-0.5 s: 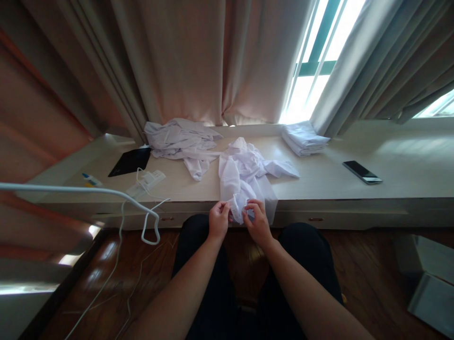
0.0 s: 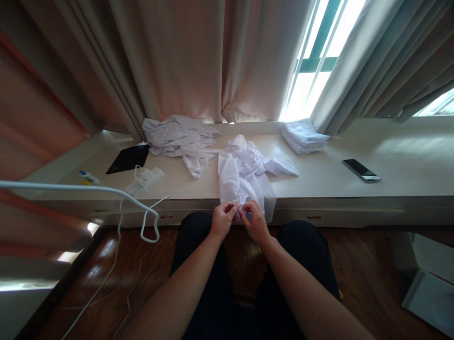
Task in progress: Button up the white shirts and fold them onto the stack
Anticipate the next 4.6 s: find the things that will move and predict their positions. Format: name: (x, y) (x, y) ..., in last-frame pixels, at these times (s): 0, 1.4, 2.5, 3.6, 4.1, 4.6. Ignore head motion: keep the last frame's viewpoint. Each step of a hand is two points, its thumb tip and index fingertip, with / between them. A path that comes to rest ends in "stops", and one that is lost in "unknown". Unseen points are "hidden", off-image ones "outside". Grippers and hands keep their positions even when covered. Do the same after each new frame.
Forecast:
left hand: (240, 206)/(240, 210) (241, 209)/(242, 206) (241, 211)/(239, 210) (242, 214)/(245, 206) stops
right hand: (243, 212)/(244, 211) (244, 209)/(244, 209) (243, 211)/(240, 210) (244, 211)/(244, 211) (245, 211)/(245, 210) (245, 211)/(247, 202)

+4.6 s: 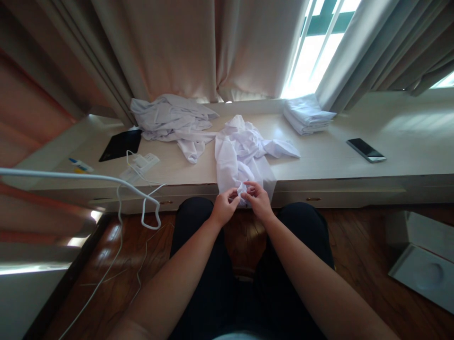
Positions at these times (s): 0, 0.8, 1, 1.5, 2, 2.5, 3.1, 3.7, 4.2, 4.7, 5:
right hand: (243, 194)/(245, 185) (241, 195)/(243, 192) stops

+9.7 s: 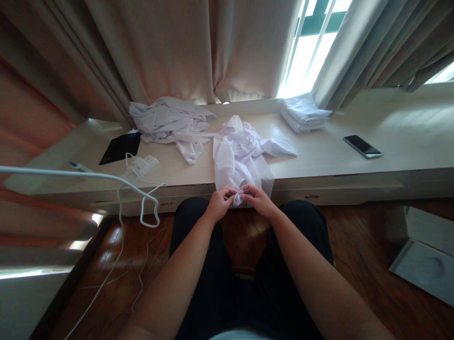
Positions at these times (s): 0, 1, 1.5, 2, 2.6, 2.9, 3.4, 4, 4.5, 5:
left hand: (237, 196)/(238, 195) (237, 198)/(239, 198) (237, 197)/(239, 197) (239, 197)/(238, 198) (236, 195)/(235, 197) (235, 193)/(237, 193) (237, 194)/(238, 192) (238, 197)/(238, 194) (231, 198)/(230, 199) (242, 148)/(239, 138)
right hand: (241, 196)/(240, 193) (240, 197)/(241, 198) (240, 196)/(242, 197) (241, 194)/(241, 194) (239, 192)/(239, 192) (240, 191)/(240, 192) (240, 190)/(241, 193) (242, 190)/(241, 194) (242, 190)/(242, 194) (261, 162)/(258, 162)

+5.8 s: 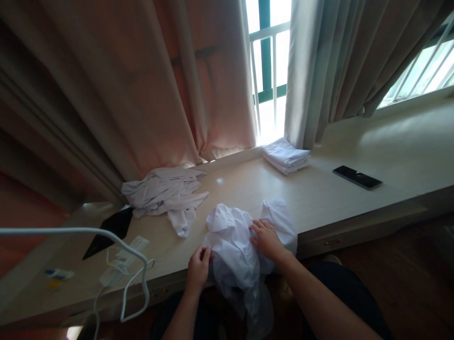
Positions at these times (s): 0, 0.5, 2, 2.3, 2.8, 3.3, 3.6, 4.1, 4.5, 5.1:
white button-up shirt: (241, 249) (241, 260) (247, 297) (254, 314) (252, 339) (243, 333) (240, 333) (238, 331) (238, 333) (234, 331)
left hand: (212, 247)/(215, 254) (213, 233)/(207, 236) (230, 259)/(230, 260) (227, 272)/(224, 268) (220, 292)/(220, 288) (203, 284)/(207, 281) (203, 285)/(207, 282) (198, 285)/(201, 283) (201, 285)/(204, 283) (196, 285)/(199, 284)
right hand: (253, 240)/(250, 229) (248, 250)/(248, 238) (247, 262)/(246, 264) (265, 281)/(259, 270) (257, 285)/(253, 291) (249, 306)/(246, 283) (241, 311)/(242, 303) (241, 287)/(243, 286) (242, 289)/(246, 286) (243, 300)/(242, 292)

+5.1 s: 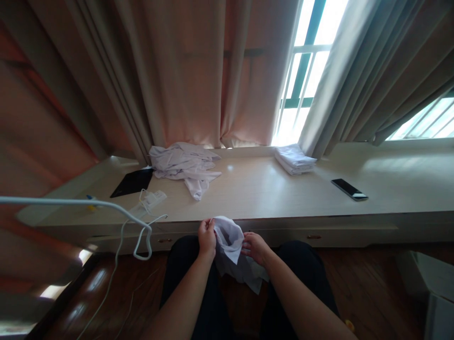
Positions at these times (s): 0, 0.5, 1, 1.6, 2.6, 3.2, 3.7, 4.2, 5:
white button-up shirt: (234, 253) (234, 253) (234, 251) (235, 252) (239, 254) (258, 248) (262, 245) (268, 288) (272, 258)
left hand: (214, 220)/(214, 222) (213, 220)/(213, 222) (213, 220)/(212, 222) (212, 221)/(211, 223) (219, 220)/(220, 226) (240, 242)/(242, 247) (222, 203)/(214, 211) (202, 309)/(203, 291) (211, 225)/(209, 227)
right hand: (242, 239)/(242, 236) (238, 243)/(238, 236) (245, 229)/(246, 226) (245, 235)/(245, 226) (254, 226)/(252, 227) (276, 201)/(274, 204) (316, 215)/(308, 211) (347, 299)/(342, 289) (347, 237)/(362, 242)

